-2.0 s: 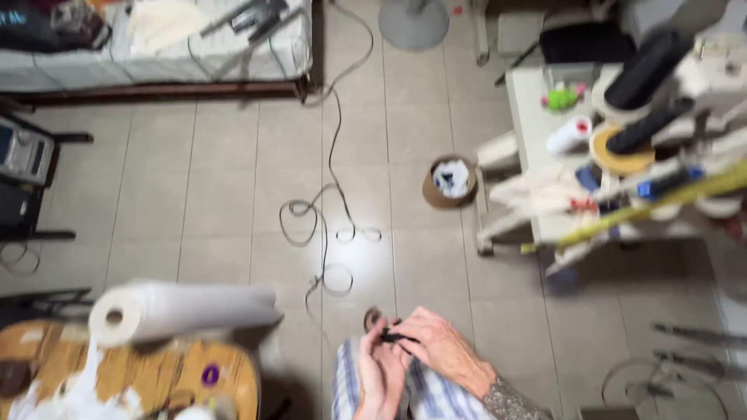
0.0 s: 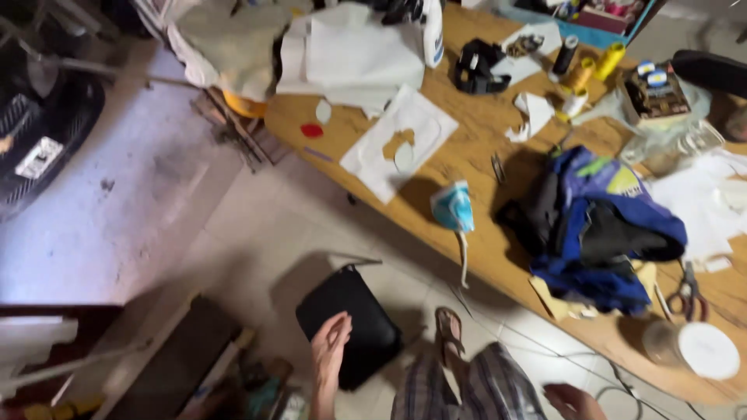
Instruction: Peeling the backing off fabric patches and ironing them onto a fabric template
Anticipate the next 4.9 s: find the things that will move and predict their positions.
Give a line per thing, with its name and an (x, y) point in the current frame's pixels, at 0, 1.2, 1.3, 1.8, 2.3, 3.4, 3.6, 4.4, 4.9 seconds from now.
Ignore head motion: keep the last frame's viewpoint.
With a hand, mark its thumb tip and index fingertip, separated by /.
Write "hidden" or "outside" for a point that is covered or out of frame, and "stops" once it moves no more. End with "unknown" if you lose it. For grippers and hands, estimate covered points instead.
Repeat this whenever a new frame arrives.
blue and white leaf-shaped fabric piece: (404, 157) (403, 145) (403, 149) (403, 141) (361, 160) (347, 149) (346, 152) (353, 155) (362, 159)

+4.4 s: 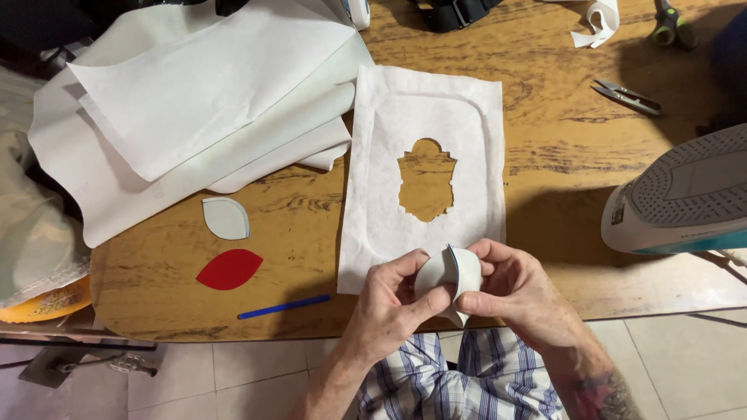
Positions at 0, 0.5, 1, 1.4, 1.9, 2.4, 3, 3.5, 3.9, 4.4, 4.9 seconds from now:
blue and white leaf-shaped fabric piece: (449, 278) (452, 267) (460, 276) (453, 279) (457, 283) (461, 285) (462, 265) (466, 271) (468, 278) (474, 282) (466, 305)
left hand: (453, 295)/(452, 284) (460, 274)/(454, 267) (448, 265)/(453, 266) (456, 279)/(457, 266) (459, 278)/(459, 269) (466, 280)/(460, 273) (468, 266)/(458, 248) (473, 271)/(463, 256) (480, 286)/(468, 264) (472, 271)/(469, 265) (460, 312)/(463, 292)
right hand: (461, 305)/(461, 270) (448, 282)/(453, 253) (472, 270)/(467, 269) (472, 272)/(479, 277) (476, 281)/(471, 278) (468, 288)/(469, 280) (464, 260)/(471, 250) (468, 272)/(482, 246) (470, 278)/(479, 247) (469, 285)/(475, 259) (474, 304)/(474, 293)

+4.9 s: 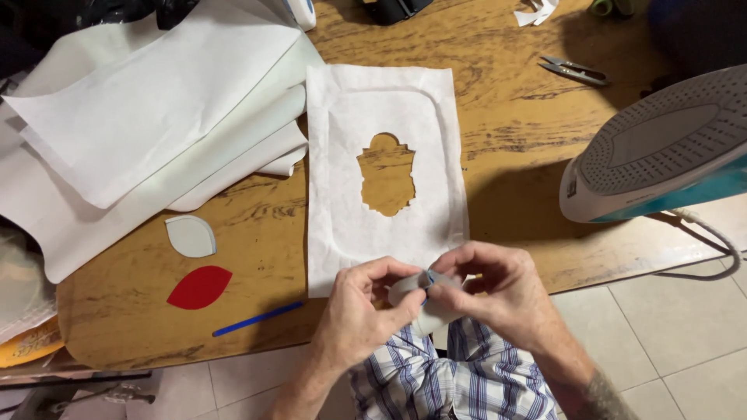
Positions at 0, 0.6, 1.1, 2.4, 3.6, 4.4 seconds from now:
blue and white leaf-shaped fabric piece: (427, 294) (429, 348) (444, 328) (430, 302) (425, 296) (453, 300)
left hand: (422, 302)/(425, 281) (425, 339)/(422, 338) (441, 316)/(441, 315) (407, 297)/(403, 295) (410, 284)/(412, 271) (425, 293)/(427, 276)
right hand: (434, 292)/(433, 281) (476, 260)/(465, 241) (448, 253)/(443, 240) (428, 317)/(443, 301) (430, 306)/(419, 281) (456, 304)/(441, 270)

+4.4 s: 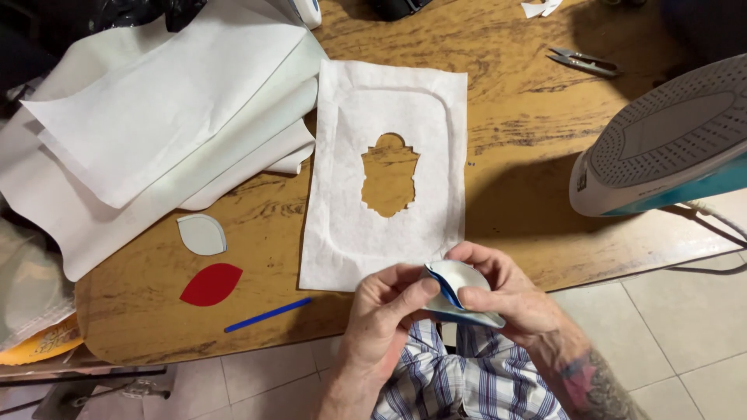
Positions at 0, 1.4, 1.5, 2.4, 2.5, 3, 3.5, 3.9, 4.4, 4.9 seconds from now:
blue and white leaf-shaped fabric piece: (458, 294) (517, 320) (525, 315) hidden hidden hidden hidden hidden hidden hidden
teal and white steam iron: (663, 146) outside (737, 137) (688, 108) (685, 108) (692, 104) (691, 103) (691, 105) (698, 106) (698, 109)
left hand: (430, 287)/(431, 271) (565, 326)/(561, 317) (570, 322)/(567, 303) (642, 137)/(638, 128) (648, 137)/(637, 125) (649, 136)/(633, 133) (648, 141)/(642, 124) (675, 148)/(636, 138) (653, 138)/(635, 142) (643, 145)/(641, 136)
right hand: (461, 298)/(446, 264) (739, 219)/outside (729, 216)/outside (667, 180)/(733, 122) (664, 178)/(730, 120) (671, 176)/(736, 117) (669, 179)/(733, 119) (670, 180)/(731, 122) (673, 183)/(735, 123) (670, 187)/(732, 131)

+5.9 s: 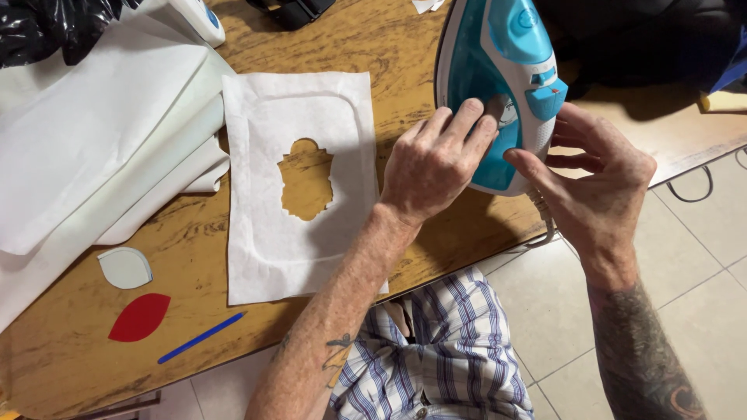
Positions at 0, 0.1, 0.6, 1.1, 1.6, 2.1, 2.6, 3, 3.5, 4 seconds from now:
blue and white leaf-shaped fabric piece: hidden hidden (395, 209) (383, 241) (365, 285) (351, 288) (347, 290) (351, 336) (359, 312) (310, 315)
teal and white steam iron: (500, 89) (500, 88) (530, 109) (545, 127) (513, 142) stops
left hand: (492, 119)/(482, 124) (497, 129)/(485, 117) (396, 171)/(414, 162) (381, 243)/(368, 199) (354, 294)/(354, 247) (339, 275)/(335, 264) (339, 292)/(332, 275) (329, 355)/(338, 352) (343, 313)/(350, 293) (275, 286)/(309, 297)
right hand: (506, 156)/(545, 103) (507, 157)/(544, 103) (532, 185)/(584, 145) (542, 197)/(603, 166) (374, 275)/(378, 264) (362, 284)/(365, 274) (354, 291)/(355, 273) (379, 350)/(380, 329) (363, 307)/(364, 290) (389, 274)/(393, 290)

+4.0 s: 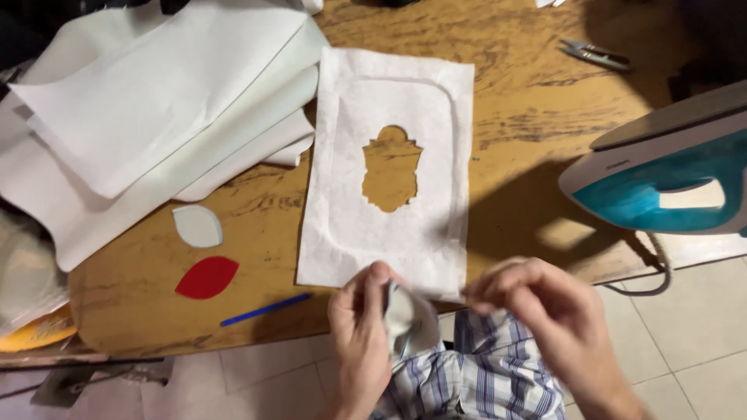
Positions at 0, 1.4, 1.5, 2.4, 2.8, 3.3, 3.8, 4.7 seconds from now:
blue and white leaf-shaped fabric piece: (409, 320) (424, 288) (423, 285) (430, 281) (429, 283) (435, 291) (429, 293) (432, 302)
left hand: (378, 284)/(405, 299) (423, 288)/(414, 268) (420, 283)/(416, 265) (425, 272)/(428, 263) (437, 274)/(432, 266) (437, 276)/(440, 270) (442, 281)/(433, 258) (436, 280)/(432, 273)
right hand: (501, 293)/(500, 310) (445, 286)/(448, 259) (448, 283)/(450, 259) (452, 281)/(448, 271) (459, 299)/(448, 280) (456, 282)/(458, 280) (455, 284)/(449, 277) (453, 294)/(438, 258)

